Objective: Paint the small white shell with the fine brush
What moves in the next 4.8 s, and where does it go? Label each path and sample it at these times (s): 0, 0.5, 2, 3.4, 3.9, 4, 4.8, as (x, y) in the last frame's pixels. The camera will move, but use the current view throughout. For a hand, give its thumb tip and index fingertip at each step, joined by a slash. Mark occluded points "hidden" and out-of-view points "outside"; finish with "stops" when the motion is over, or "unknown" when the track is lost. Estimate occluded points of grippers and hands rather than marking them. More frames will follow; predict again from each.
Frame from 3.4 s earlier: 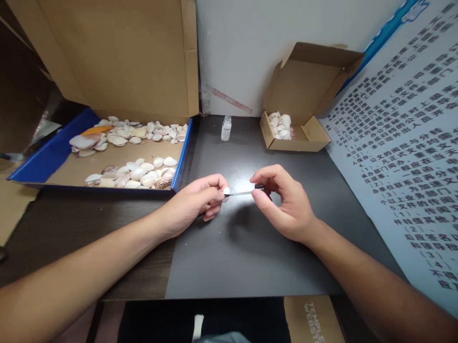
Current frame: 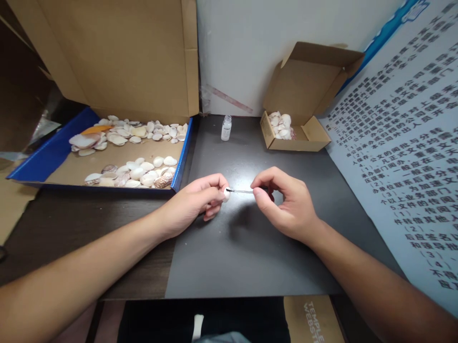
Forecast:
fine brush with black cap handle: (249, 191) (249, 191) (248, 188) (252, 182) stops
right hand: (254, 191)/(255, 194) (253, 193)/(255, 192) (256, 191)/(255, 184) (257, 185)/(257, 184) (258, 184)/(256, 183) (260, 183)/(256, 183) (251, 191)/(257, 181)

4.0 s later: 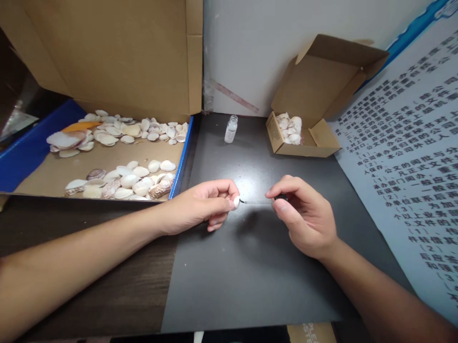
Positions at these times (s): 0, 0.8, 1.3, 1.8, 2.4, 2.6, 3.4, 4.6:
right hand: (273, 200)/(269, 200) (261, 206)/(270, 196) (266, 203)/(268, 207) (267, 209)/(268, 206) (268, 204)/(267, 206) (262, 207)/(266, 205) stops

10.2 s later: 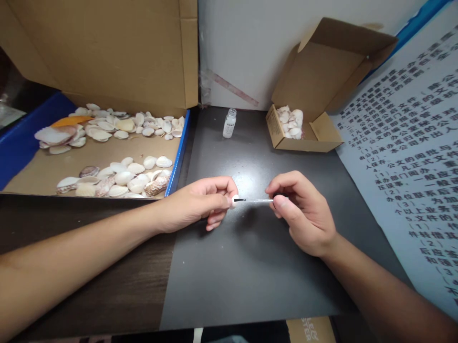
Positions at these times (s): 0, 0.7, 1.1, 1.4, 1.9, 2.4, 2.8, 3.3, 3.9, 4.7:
fine brush with black cap handle: (263, 200) (265, 197) (265, 198) (262, 204) (263, 200) (267, 195) (274, 203) (259, 199) (257, 206) (257, 200)
right hand: (270, 199)/(269, 197) (262, 204)/(269, 201) (263, 204)/(269, 201) (269, 200)/(267, 203) (270, 197)/(267, 199) (272, 194)/(271, 196) (292, 191)/(281, 202) (268, 202)/(263, 199) (252, 226)/(261, 215) (255, 216)/(262, 209)

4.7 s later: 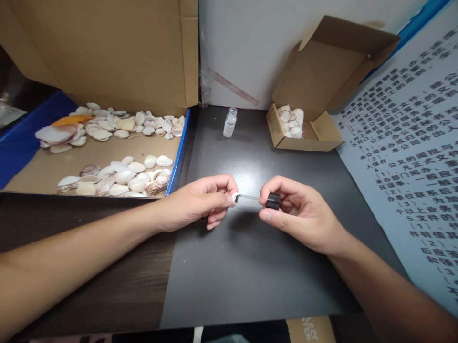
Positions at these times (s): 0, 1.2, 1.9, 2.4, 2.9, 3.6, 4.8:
fine brush with black cap handle: (258, 199) (260, 197) (263, 201) (264, 207) (261, 206) (261, 204) (265, 213)
right hand: (255, 215)/(262, 208) (280, 202)/(270, 207) (275, 204)/(269, 215) (280, 210)/(270, 221) (275, 210)/(269, 222) (276, 208)/(268, 219) (274, 208)/(265, 222)

